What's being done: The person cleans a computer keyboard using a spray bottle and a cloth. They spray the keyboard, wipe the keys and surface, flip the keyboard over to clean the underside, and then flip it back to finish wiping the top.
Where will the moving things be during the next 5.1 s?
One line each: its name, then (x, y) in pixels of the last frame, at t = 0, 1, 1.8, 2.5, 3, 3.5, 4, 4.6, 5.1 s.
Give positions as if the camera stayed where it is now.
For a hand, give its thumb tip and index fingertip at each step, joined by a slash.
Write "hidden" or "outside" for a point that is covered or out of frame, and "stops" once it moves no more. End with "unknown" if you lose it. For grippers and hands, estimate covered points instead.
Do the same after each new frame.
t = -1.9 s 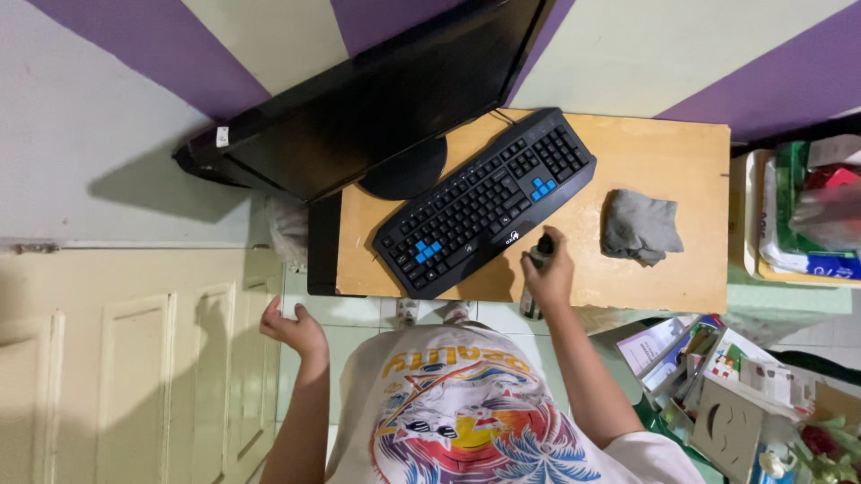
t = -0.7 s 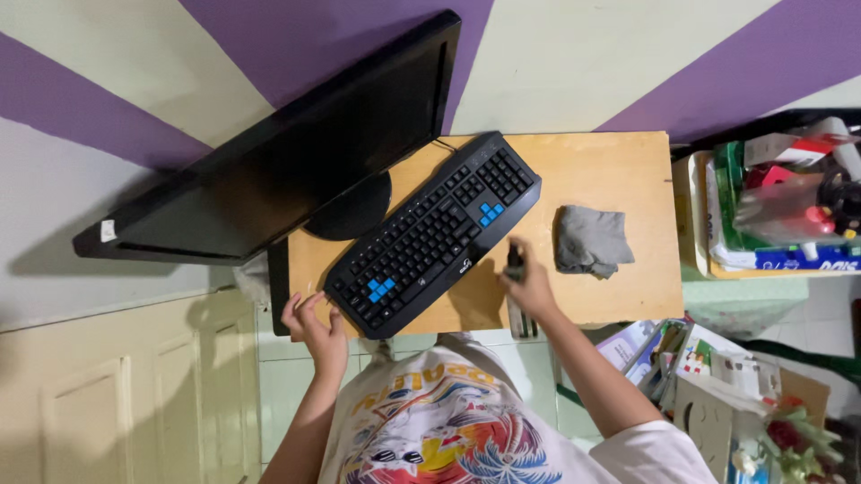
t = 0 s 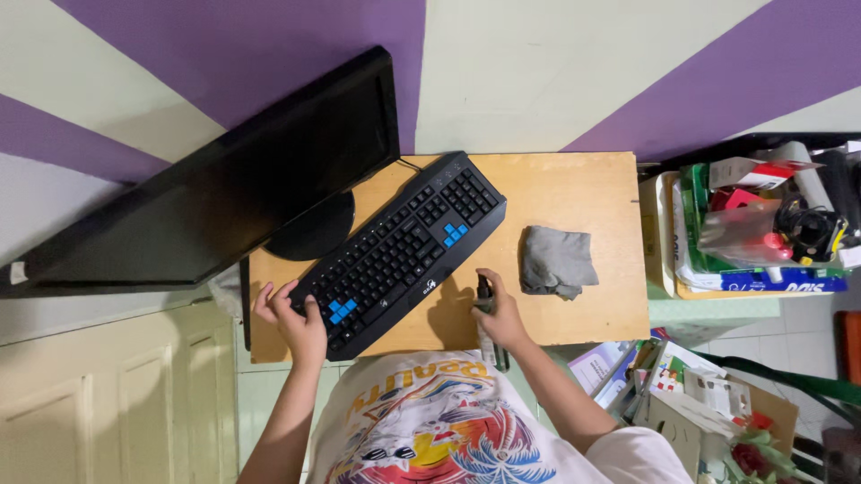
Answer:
spray bottle with black nozzle: (490, 323) (466, 239) (357, 314) (395, 375) (498, 343) (551, 273) (572, 202) stops
gray cloth: (556, 261) (556, 261) (556, 261) (556, 261) (556, 261) (556, 261) (556, 261) (498, 268) (471, 251)
left hand: (309, 298)/(293, 283) (239, 315)/(218, 300) (214, 330)/(199, 316) (252, 331)/(250, 318) (344, 316)/(348, 306) (439, 285)/(445, 274) (444, 273)/(451, 260) (385, 269)/(377, 243) (378, 276)/(353, 218)
right hand: (477, 312)/(482, 276) (466, 204)/(491, 184) (345, 304)/(352, 267) (385, 361)/(394, 324) (489, 314)/(514, 291) (541, 245)/(569, 222) (557, 199)/(594, 176) (488, 298)/(486, 267) (450, 258)/(468, 233)

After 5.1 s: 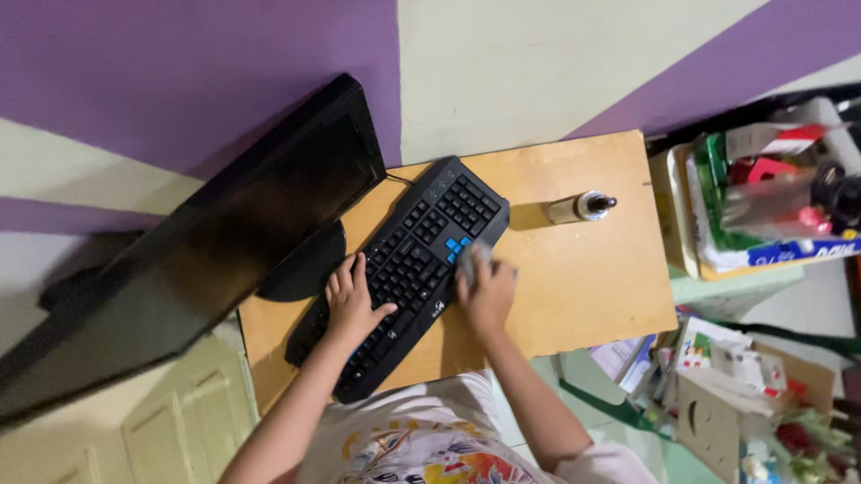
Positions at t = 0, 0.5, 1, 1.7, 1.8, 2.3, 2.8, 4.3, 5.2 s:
gray cloth: (480, 265) (477, 269) (428, 334) (481, 267) (444, 310) (445, 328) (366, 399) (364, 380) (347, 335)
black keyboard with blue keys: (401, 278) (404, 277) (405, 274) (407, 272) (406, 269) (411, 283) (415, 271) (416, 261) (423, 258)
left hand: (394, 307)/(358, 255) (392, 306)/(358, 255) (394, 304)/(360, 254) (392, 308)/(357, 258) (393, 306)/(356, 256) (350, 353)/(329, 305) (339, 369)/(308, 322) (324, 353)/(320, 310) (314, 336)/(320, 318)
right hand: (462, 278)/(475, 250) (470, 263)/(485, 242) (410, 348)/(418, 323) (466, 268)/(483, 252) (428, 320)/(442, 297) (437, 326)/(448, 306) (346, 415)/(356, 392) (344, 397)/(357, 379) (324, 354)/(333, 337)

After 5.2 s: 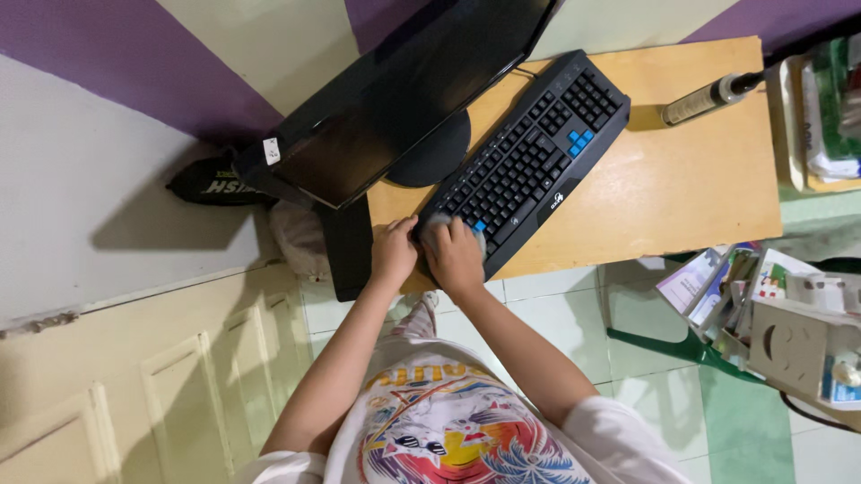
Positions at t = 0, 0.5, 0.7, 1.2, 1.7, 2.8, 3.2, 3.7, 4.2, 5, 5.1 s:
gray cloth: (447, 230) (461, 262) (458, 249) (485, 261) (450, 228) (500, 282) (468, 213) (501, 256) (487, 200) (509, 214) (488, 235)
black keyboard with blue keys: (523, 164) (540, 185) (539, 187) (534, 176) (530, 179) (534, 170) (532, 183) (531, 182) stops
left hand: (408, 234)/(415, 217) (428, 255)/(418, 231) (425, 255)/(418, 231) (435, 268)/(433, 255) (426, 267)/(427, 254) (431, 268)/(433, 246) (425, 274)/(424, 254) (424, 271)/(435, 231) (424, 273)/(435, 236) (431, 266)/(441, 227) (430, 265)/(441, 226)
right hand: (426, 244)/(437, 227) (441, 277)/(439, 259) (445, 267)/(445, 243) (470, 277)/(474, 257) (431, 247)/(428, 225) (482, 305)/(473, 288) (450, 221)/(446, 200) (490, 273)/(485, 252) (467, 215)/(469, 190) (490, 222)/(493, 208) (468, 250)/(473, 237)

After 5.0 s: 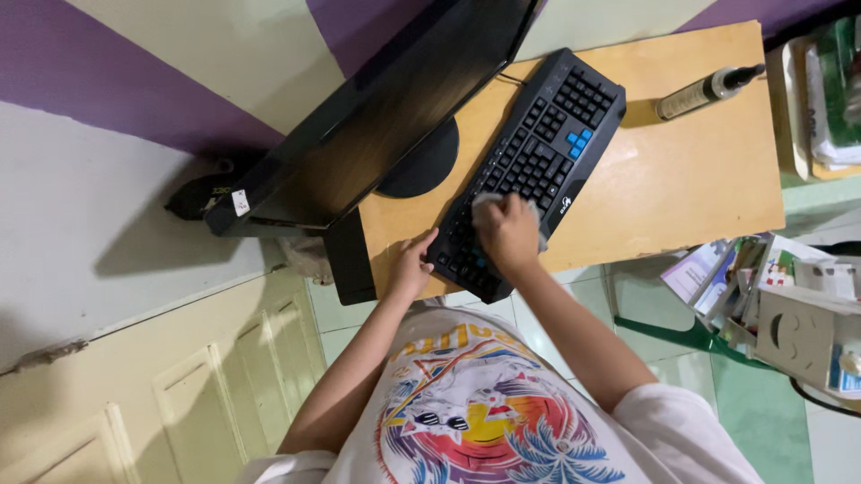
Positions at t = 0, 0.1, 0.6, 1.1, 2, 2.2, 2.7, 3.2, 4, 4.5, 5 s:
gray cloth: (502, 214) (482, 236) (500, 222) (491, 277) (542, 223) (574, 156) (522, 243) (564, 144) (560, 129) (513, 206) (546, 137)
left hand: (429, 269)/(436, 230) (428, 268)/(436, 229) (427, 270)/(432, 232) (426, 272)/(430, 230) (478, 243)/(448, 199) (477, 243)/(449, 200) (478, 237)/(446, 191) (476, 228)/(451, 182) (474, 228)/(452, 184) (474, 224)/(456, 179) (477, 225)/(459, 181)
right hand: (483, 223)/(486, 210) (463, 253)/(468, 240) (493, 236)/(485, 212) (490, 302)/(482, 275) (531, 233)/(538, 211) (565, 156)/(578, 140) (511, 260)/(514, 236) (551, 152)/(563, 130) (549, 134)/(559, 117) (501, 218)/(503, 201) (541, 144)/(547, 127)

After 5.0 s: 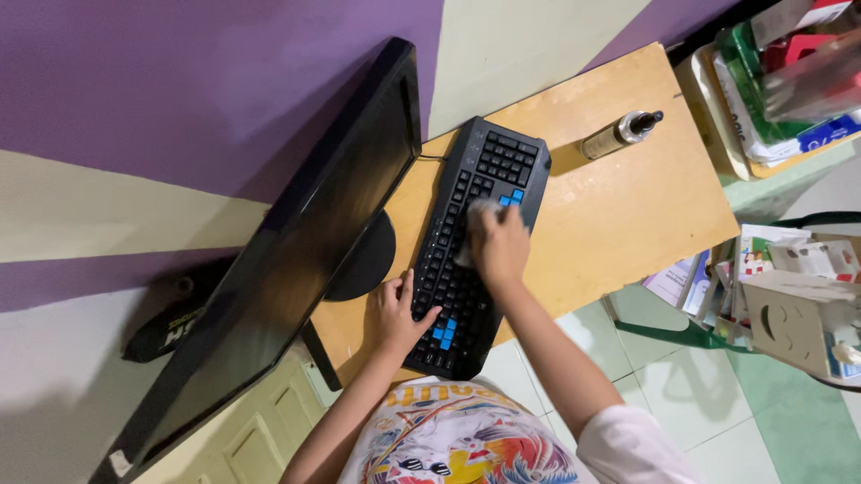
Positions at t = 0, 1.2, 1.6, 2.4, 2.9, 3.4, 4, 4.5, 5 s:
gray cloth: (482, 219) (438, 312) (468, 200) (459, 195) (434, 282) (437, 254) (442, 298) (462, 307) (473, 349)
left hand: (437, 306)/(410, 269) (408, 296)/(410, 272) (411, 301)/(409, 284) (411, 297)/(411, 280) (413, 298)/(407, 290) (411, 316)/(405, 313) stops
right hand: (478, 226)/(480, 210) (431, 327)/(425, 318) (464, 207)/(461, 196) (452, 195)/(452, 185) (443, 301)/(431, 286) (441, 292)/(435, 247) (445, 314)/(435, 302) (463, 317)/(452, 307) (478, 376)/(465, 357)

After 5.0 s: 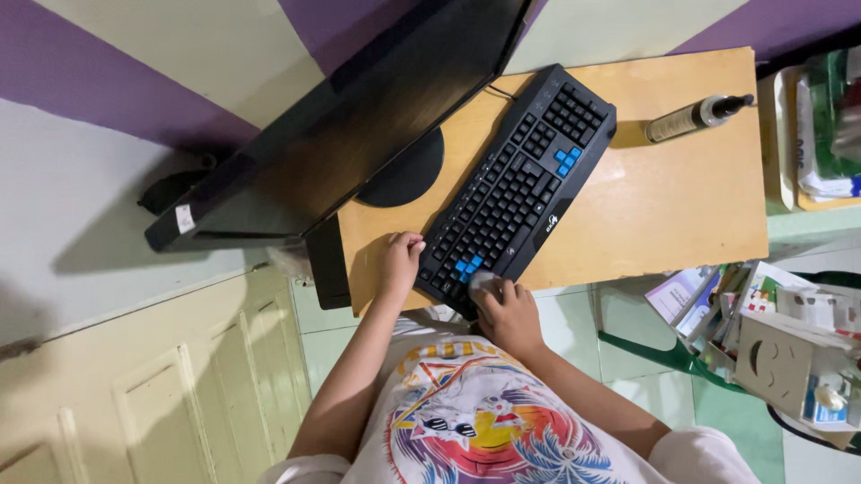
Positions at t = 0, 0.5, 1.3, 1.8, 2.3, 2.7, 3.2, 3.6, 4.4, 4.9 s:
gray cloth: (486, 288) (507, 299) (562, 225) (615, 154) (608, 198) (635, 151) (644, 110) (572, 124) (569, 136) (594, 61)
black keyboard with blue keys: (517, 191) (513, 186) (512, 186) (541, 176) (532, 172) (528, 180) (523, 180) (516, 183) (506, 184) (504, 187)
left hand: (422, 244)/(418, 239) (433, 286)/(408, 245) (424, 276)/(403, 246) (506, 211)/(489, 176) (546, 159)/(531, 93) (538, 171)/(522, 107) (537, 178)/(519, 114) (531, 182)/(516, 117) (521, 176)/(498, 122) (525, 176)/(496, 123)
right hand: (483, 315)/(477, 293) (509, 317)/(499, 301) (568, 217)/(579, 201) (612, 165)/(612, 144) (600, 221)/(610, 187) (616, 176)/(637, 140) (638, 125)/(655, 101) (567, 137)/(568, 112) (564, 146)/(558, 129) (583, 72)/(582, 56)

